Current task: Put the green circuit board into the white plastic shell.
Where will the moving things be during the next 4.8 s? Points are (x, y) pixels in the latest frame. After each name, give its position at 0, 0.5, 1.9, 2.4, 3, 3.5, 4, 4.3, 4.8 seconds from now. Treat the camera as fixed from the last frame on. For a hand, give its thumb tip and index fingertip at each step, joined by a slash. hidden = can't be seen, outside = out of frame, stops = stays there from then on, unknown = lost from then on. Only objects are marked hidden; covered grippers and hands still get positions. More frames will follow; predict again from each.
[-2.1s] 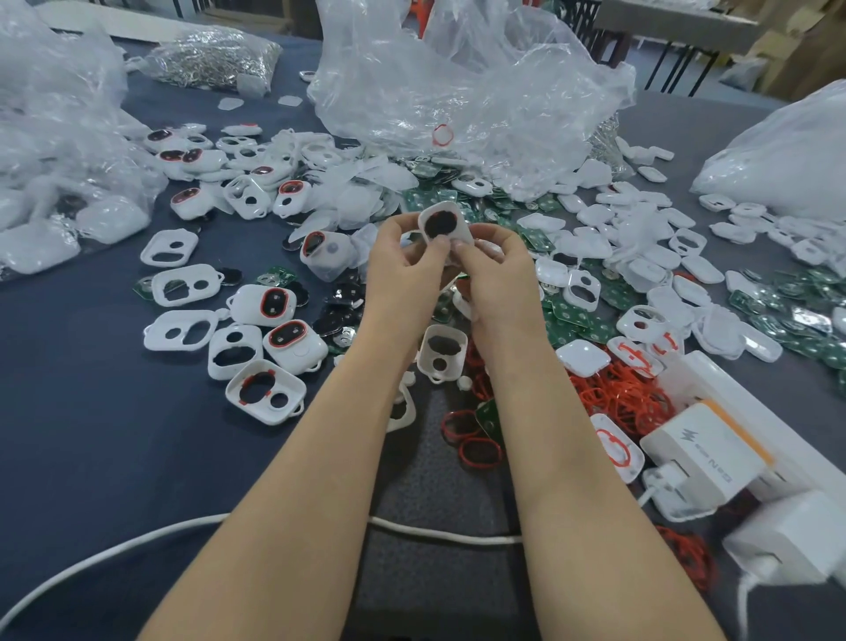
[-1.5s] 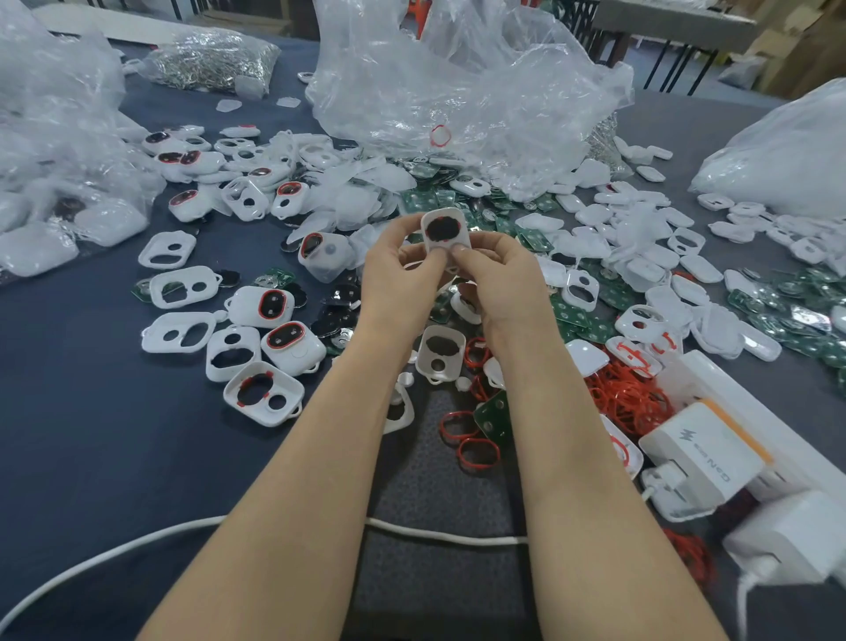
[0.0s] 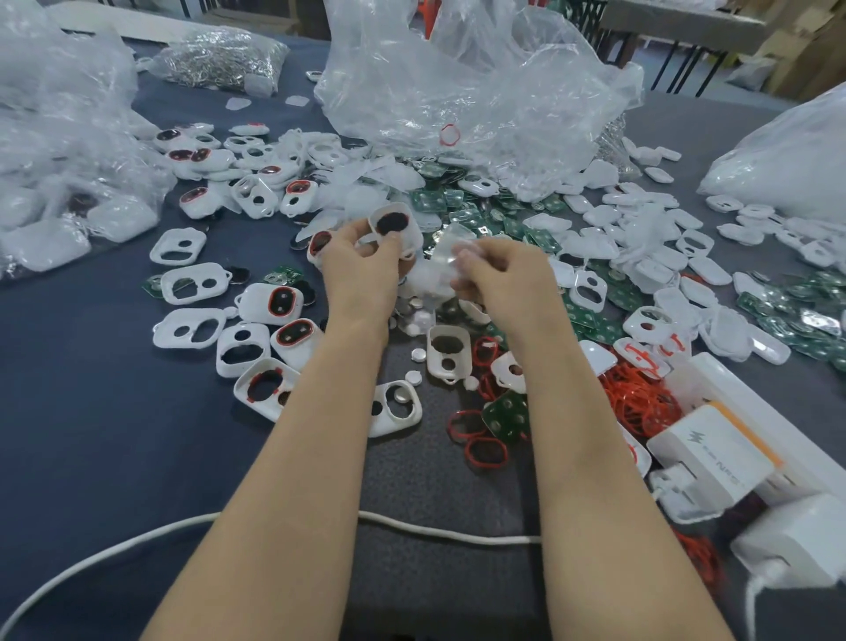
white plastic shell with black face: (395, 229) (441, 244) (436, 240) (405, 238) (396, 232) (377, 222) (396, 226) (407, 232) (436, 248)
transparent cover: (453, 251) (452, 244) (435, 237) (404, 237) (394, 231) (377, 221) (395, 224) (406, 231) (435, 246)
left hand: (393, 233)/(386, 220) (437, 250)/(432, 238) (433, 241)/(425, 230) (405, 239)/(393, 230) (394, 237)/(383, 214) (379, 224)/(368, 208) (397, 230)/(388, 212) (408, 236)/(397, 217) (438, 241)/(434, 228)
right hand: (459, 253)/(448, 249) (467, 227)/(467, 227) (497, 241)/(483, 217) (513, 243)/(501, 232) (455, 255)/(454, 259) (457, 295)/(425, 286) (476, 278)/(467, 252) (466, 275)/(464, 248) (511, 227)/(498, 217)

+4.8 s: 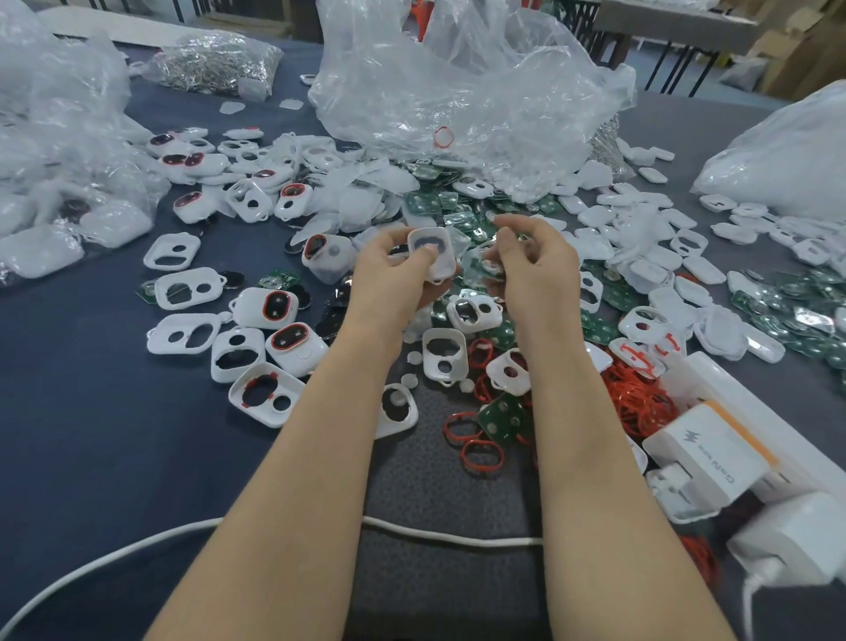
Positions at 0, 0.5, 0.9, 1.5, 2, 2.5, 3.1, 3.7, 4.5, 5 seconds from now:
white plastic shell with black face: (431, 251) (422, 246) (401, 238) (424, 251) (432, 254) (443, 264) (453, 270) (453, 270) (451, 262) (448, 261)
transparent cover: (430, 250) (421, 245) (400, 236) (422, 250) (432, 252) (442, 262) hidden hidden hidden hidden
green circuit board: hidden (451, 338) (443, 345) (493, 234) (486, 226) (469, 242) (455, 266) (454, 267) (451, 259) (448, 257)
left hand: (432, 244)/(428, 231) (423, 253)/(414, 231) (401, 243)/(389, 222) (426, 257)/(420, 235) (415, 240)/(427, 235) (426, 253)/(445, 241) (435, 253)/(455, 244) (437, 253)/(455, 246) (450, 255)/(454, 243) (452, 263)/(449, 246)
right hand: (505, 230)/(491, 220) (488, 244)/(475, 247) (420, 357)/(436, 330) (506, 223)/(496, 211) (485, 236)/(506, 216) (492, 232)/(478, 218) (472, 245)/(453, 243) (469, 247)/(453, 243) (464, 244)/(460, 231) (462, 253)/(455, 245)

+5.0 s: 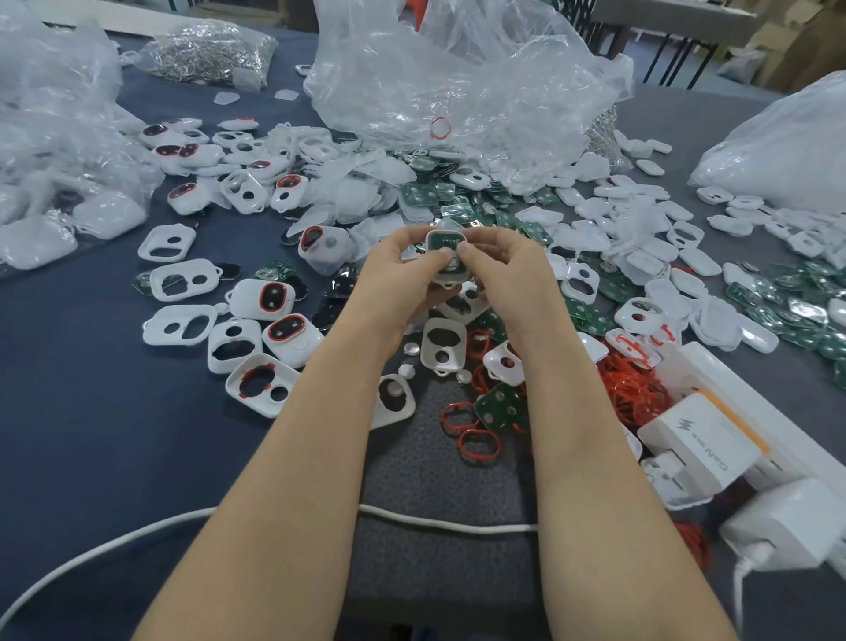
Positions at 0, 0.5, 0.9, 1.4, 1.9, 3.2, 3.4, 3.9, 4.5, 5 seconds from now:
white plastic shell with black face: (446, 252) (444, 249) (448, 250) (432, 245) (419, 243) (438, 242) (447, 250) (451, 256) (424, 238) (424, 240)
green circuit board: (446, 248) (443, 247) (446, 248) (430, 242) (418, 242) (438, 241) (445, 249) hidden hidden hidden
white plastic back cover: hidden hidden hidden hidden (542, 261) (492, 226) (472, 235) (456, 251) (425, 234) (425, 237)
left hand: (450, 254)/(446, 237) (450, 260)/(450, 232) (449, 258)/(451, 230) (438, 247)/(435, 224) (423, 245)/(415, 223) (430, 232)/(436, 223) (422, 228)/(447, 233) (433, 246)/(453, 236) (403, 235)/(416, 216) (401, 228)/(412, 218)
right hand: (460, 244)/(452, 236) (457, 244)/(458, 235) (460, 245)/(459, 235) (493, 235)/(483, 222) (546, 281)/(544, 259) (506, 219)/(505, 201) (487, 218)/(477, 204) (462, 230)/(449, 217) (418, 250)/(429, 209) (414, 258)/(425, 214)

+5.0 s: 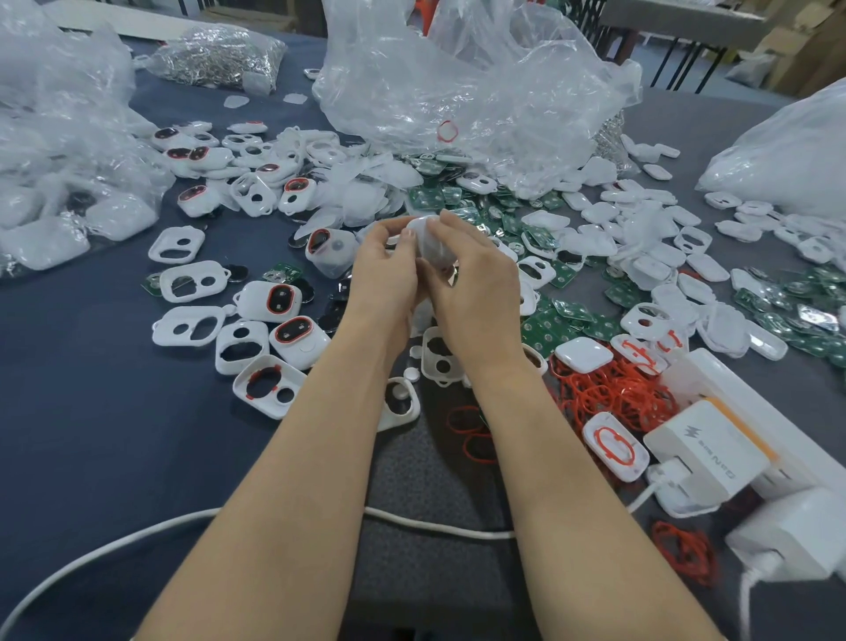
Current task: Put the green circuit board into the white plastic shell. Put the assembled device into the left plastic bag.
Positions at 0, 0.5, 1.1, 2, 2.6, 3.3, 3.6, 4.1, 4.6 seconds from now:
white plastic shell with black face: (430, 243) (426, 239) (447, 241) (465, 239) (466, 239) (449, 247) (460, 246) (452, 243) (452, 237)
white plastic back cover: (431, 241) (426, 237) (447, 238) (465, 237) hidden hidden hidden hidden hidden
left hand: (407, 231)/(418, 221) (420, 235)/(422, 221) (441, 236)/(447, 214) (458, 248)/(459, 246) (448, 227)/(448, 216) (441, 233)/(437, 229) (451, 235)/(452, 231) (441, 228)/(445, 226) (441, 225)/(447, 222)
right hand: (420, 261)/(431, 218) (425, 258)/(427, 219) (460, 244)/(454, 233) (468, 236)/(466, 238) (475, 237)/(475, 227) (458, 242)/(451, 232) (462, 240)/(461, 235) (445, 250)/(445, 238) (445, 245)/(450, 234)

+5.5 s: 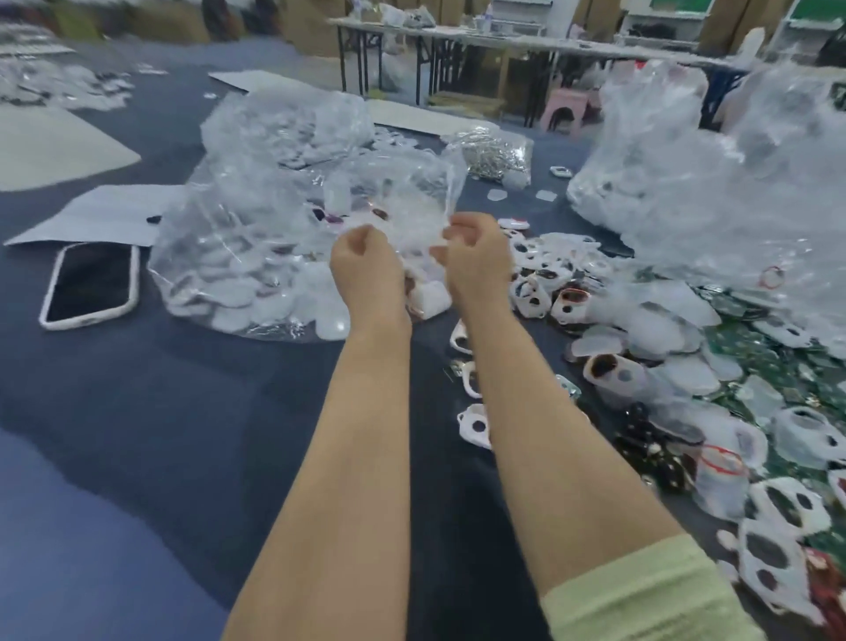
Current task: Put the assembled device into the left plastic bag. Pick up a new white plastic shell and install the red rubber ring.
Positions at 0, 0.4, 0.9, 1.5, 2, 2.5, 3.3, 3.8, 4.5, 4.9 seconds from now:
large clear plastic bag of devices: (304, 238) (449, 263) stops
white plastic shell with two holes: hidden (531, 299) (787, 363) (723, 360) (670, 343) (727, 364) (780, 398) (752, 367) (815, 388) (804, 386)
red rubber ring: hidden hidden hidden hidden hidden (793, 407) (834, 407) (780, 385) (822, 402) (814, 403)
left hand: (371, 240)/(377, 228) (505, 274)/(508, 264) (779, 358)/(798, 389) (713, 334)/(717, 361) (657, 324)/(677, 344) (724, 344)/(714, 350) (832, 407)/(817, 435) (768, 381)/(776, 400) (790, 389)/(816, 408) (788, 388)/(807, 395)
right hand: (459, 242)/(456, 217) (540, 299)/(543, 296) (808, 365)/(813, 390) (760, 437)/(720, 401) (713, 401)/(728, 379) (792, 397)/(815, 387) (836, 402)/(823, 391) (815, 395)/(785, 368) (835, 394)/(840, 400) (827, 393)/(831, 399)

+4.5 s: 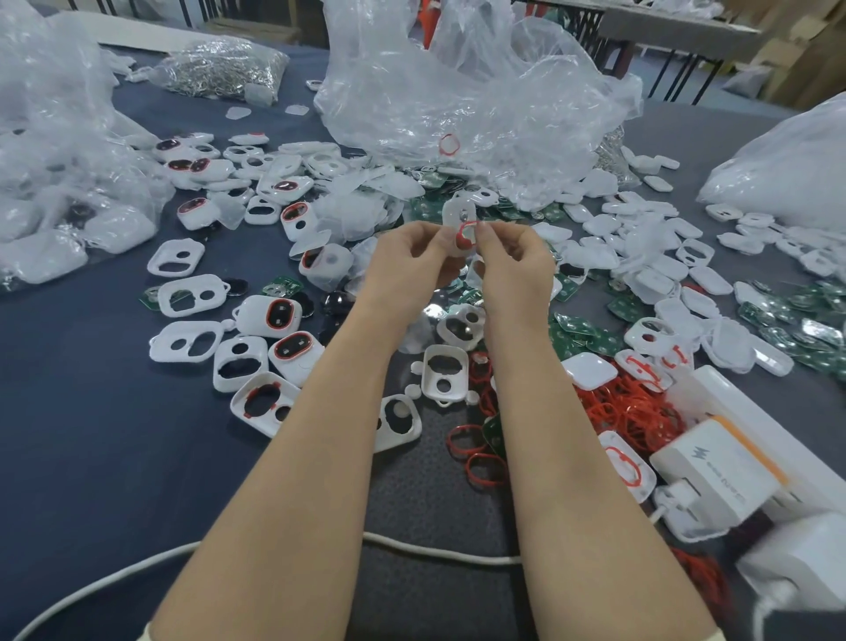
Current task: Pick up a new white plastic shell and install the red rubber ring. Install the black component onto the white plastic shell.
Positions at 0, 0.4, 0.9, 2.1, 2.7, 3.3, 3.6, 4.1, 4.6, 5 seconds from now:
white plastic shell with two holes: (459, 223) (456, 225) (455, 223) (454, 232) (441, 225) (403, 227) (407, 234) (425, 232) (431, 234) (448, 236)
red rubber ring: (468, 234) (466, 237) (462, 236) (457, 244) (445, 240) (399, 223) (403, 234) (426, 228) hidden hidden
left hand: (447, 230)/(461, 239) (447, 230)/(455, 231) (445, 230)/(452, 229) (447, 242)/(464, 228) (432, 222)/(449, 224) (399, 233)/(396, 214) (399, 233)/(379, 214) (419, 236)/(411, 212) (422, 225)/(416, 220) (438, 236)/(446, 227)
right hand: (478, 226)/(478, 229) (475, 227)/(475, 231) (478, 228)/(474, 231) (464, 243)/(465, 235) (446, 245)/(454, 231) (441, 288)/(435, 277) (432, 296)/(444, 280) (454, 224)/(452, 217) (437, 230)/(426, 221) (455, 239)/(458, 224)

